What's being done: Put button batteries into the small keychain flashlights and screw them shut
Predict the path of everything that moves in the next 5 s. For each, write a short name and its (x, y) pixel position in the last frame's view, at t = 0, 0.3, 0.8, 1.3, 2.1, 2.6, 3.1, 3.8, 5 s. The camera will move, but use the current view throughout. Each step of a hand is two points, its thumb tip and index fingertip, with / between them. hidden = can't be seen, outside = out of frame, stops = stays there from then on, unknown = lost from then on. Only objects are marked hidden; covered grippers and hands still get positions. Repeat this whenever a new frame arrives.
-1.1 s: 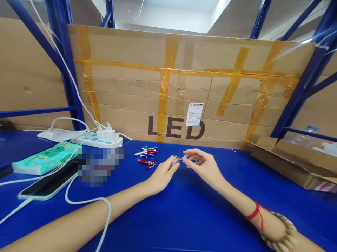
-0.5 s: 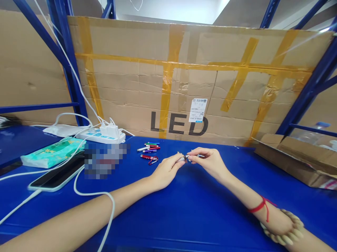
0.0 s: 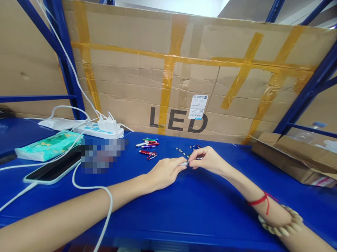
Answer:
silver keychain flashlight body: (184, 164) (183, 165) (183, 163) (180, 160) (181, 163) (182, 166) (180, 163) (180, 159) (174, 155)
small flashlight end cap: (188, 164) (187, 165) (187, 164) (184, 159) (186, 163) (186, 166) (184, 164) (184, 157) hidden
left hand: (183, 165)/(185, 170) (183, 167)/(183, 171) (184, 165)/(187, 167) (183, 160)/(187, 158) (183, 163)/(184, 168) (183, 165)/(184, 171) (182, 163)/(182, 169) (183, 160)/(182, 164) (178, 153)/(180, 159)
right hand: (188, 165)/(190, 164) (186, 166)/(187, 165) (186, 164)/(186, 165) (183, 160)/(187, 160) (185, 161)/(187, 162) (185, 165)/(186, 166) (183, 161)/(185, 163) (186, 153)/(187, 155) (207, 148)/(202, 146)

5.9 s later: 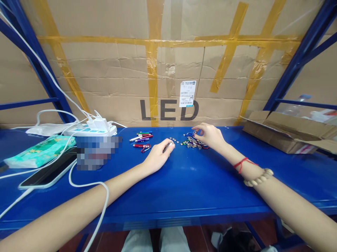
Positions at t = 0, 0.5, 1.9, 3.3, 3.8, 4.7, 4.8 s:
silver keychain flashlight body: (169, 146) (170, 147) (170, 147) (174, 147) (175, 152) (168, 149) (167, 147)
small flashlight end cap: (194, 130) (181, 140) (177, 140) (177, 146) (178, 152) hidden hidden
left hand: (174, 144)/(174, 149) (174, 146)/(176, 150) (174, 146)/(174, 151) (176, 147)/(179, 149) (176, 152)/(177, 156) (169, 149)/(172, 152) (168, 145)/(170, 148)
right hand: (196, 134)/(192, 130) (180, 141)/(182, 139) (177, 139)/(175, 138) (175, 148)/(178, 145) (176, 152)/(180, 151) (164, 154)/(172, 160) (164, 151)/(172, 158)

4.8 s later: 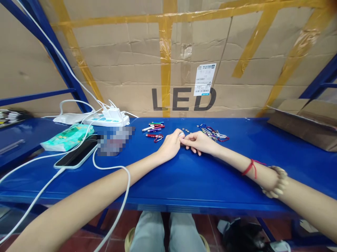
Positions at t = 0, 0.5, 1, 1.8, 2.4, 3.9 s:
left hand: (181, 136)/(183, 139) (182, 133)/(183, 137) (182, 133)/(183, 137) (182, 133)/(183, 138) (187, 132)/(187, 135) (189, 139)/(191, 139)
right hand: (177, 141)/(186, 148) (182, 134)/(182, 142) (182, 135)/(183, 143) (184, 132)/(181, 142) (188, 145)/(186, 140) (188, 136)/(186, 133)

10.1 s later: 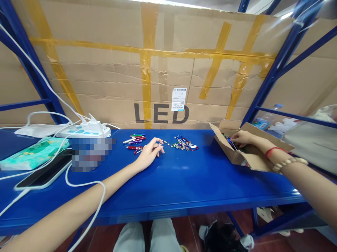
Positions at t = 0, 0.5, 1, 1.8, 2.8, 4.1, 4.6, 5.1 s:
silver keychain flashlight body: (157, 146) (157, 146) (159, 145) (159, 143) (157, 145) (160, 148) (162, 150) (163, 153)
left hand: (163, 145)/(163, 145) (163, 145)/(162, 145) (164, 144)/(161, 145) (163, 142)/(163, 143) (162, 145)/(163, 145) (162, 146)/(164, 150) (162, 150)/(163, 156) (163, 152)/(167, 155)
right hand: (230, 140)/(231, 143) (233, 133)/(235, 138) (236, 140)/(229, 141) (233, 132)/(236, 133) (209, 139)/(209, 141) (165, 141)/(158, 140) (164, 146)/(164, 149) (163, 155)/(167, 155)

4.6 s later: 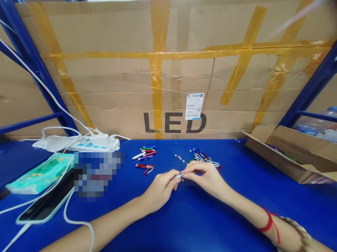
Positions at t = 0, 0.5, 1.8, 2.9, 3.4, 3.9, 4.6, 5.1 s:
silver keychain flashlight body: (179, 176) (180, 181) (178, 182) (179, 184) (177, 181) (180, 184) stops
small flashlight end cap: (182, 175) (184, 181) (184, 182) (184, 184) (183, 180) (186, 185) stops
left hand: (179, 177)/(181, 185) (180, 181)/(186, 184) (180, 183)/(180, 185) (179, 184)/(179, 188) (179, 181)/(183, 179) (181, 185)/(186, 183) stops
right hand: (182, 174)/(181, 177) (181, 186)/(186, 184) (183, 181)/(185, 183) (181, 186)/(186, 187) (182, 179)/(185, 181) (190, 188)/(186, 185) (186, 185)/(186, 185) (183, 185)/(185, 187)

